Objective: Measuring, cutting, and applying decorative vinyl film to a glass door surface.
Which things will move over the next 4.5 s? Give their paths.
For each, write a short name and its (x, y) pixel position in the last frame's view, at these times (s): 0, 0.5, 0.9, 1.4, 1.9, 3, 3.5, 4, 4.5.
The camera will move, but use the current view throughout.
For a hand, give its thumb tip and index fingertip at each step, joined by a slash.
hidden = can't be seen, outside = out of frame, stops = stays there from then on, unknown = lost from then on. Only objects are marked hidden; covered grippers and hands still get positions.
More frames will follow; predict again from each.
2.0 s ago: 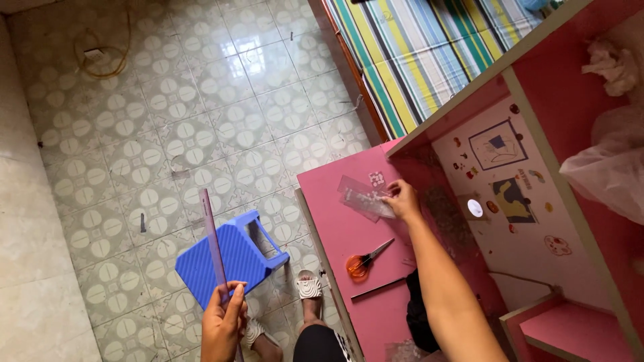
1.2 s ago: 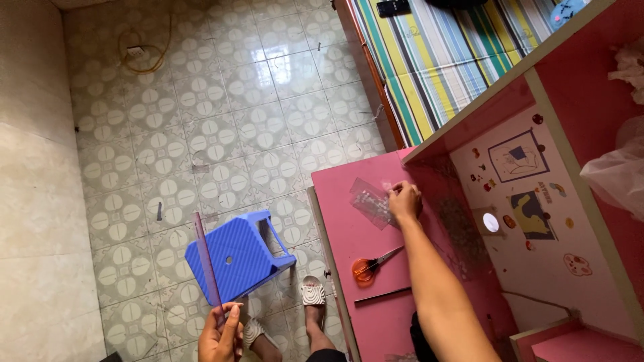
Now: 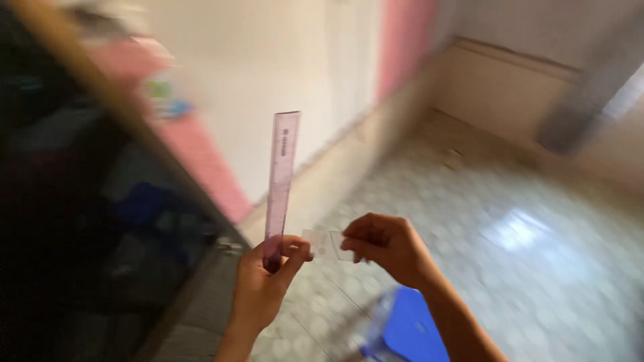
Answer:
translucent purple ruler: (281, 191) outside outside outside outside outside outside (81, 50) (279, 196)
short patterned vinyl film piece: (326, 245) (48, 159) outside outside outside outside outside outside hidden
left hand: (306, 247)/(306, 246) (13, 190)/(16, 180) outside outside outside outside outside (56, 105)/(53, 87) (243, 214)/(225, 230)
right hand: (345, 245)/(347, 239) (85, 176)/(67, 164) outside outside outside outside outside (95, 68)/(65, 26) (294, 188)/(289, 191)

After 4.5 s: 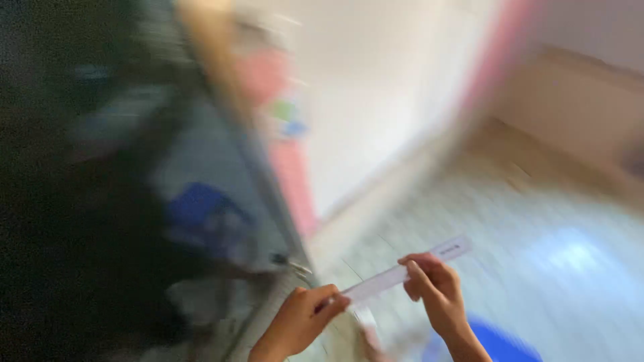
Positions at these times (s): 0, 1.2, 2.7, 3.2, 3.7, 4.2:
translucent purple ruler: (392, 276) outside outside (490, 340) outside hidden
left hand: (349, 299)/(326, 318) outside outside outside outside unknown
right hand: (411, 265)/(401, 266) outside outside outside outside outside

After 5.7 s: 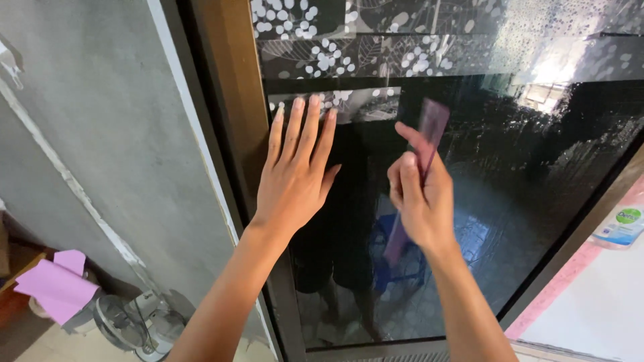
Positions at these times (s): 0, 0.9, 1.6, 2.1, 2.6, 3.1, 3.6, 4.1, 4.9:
translucent purple ruler: (416, 181) (373, 174) (343, 171) (345, 175) (306, 175) (373, 171) (429, 171) (433, 164) (431, 162)
left hand: (340, 160)/(335, 112) (318, 158)/(314, 112) (321, 150)/(314, 106) (320, 148)/(313, 105) (277, 164)/(279, 133) (275, 169)/(276, 119) (327, 161)/(314, 116) (348, 161)/(321, 109) (347, 151)/(317, 96)
right hand: (408, 155)/(397, 126) (388, 130)/(395, 143) (340, 131)/(351, 145) (351, 126)/(357, 138) (295, 123)/(307, 138) (386, 121)/(399, 145) (377, 148)/(379, 129) (371, 143)/(377, 100) (366, 133)/(375, 88)

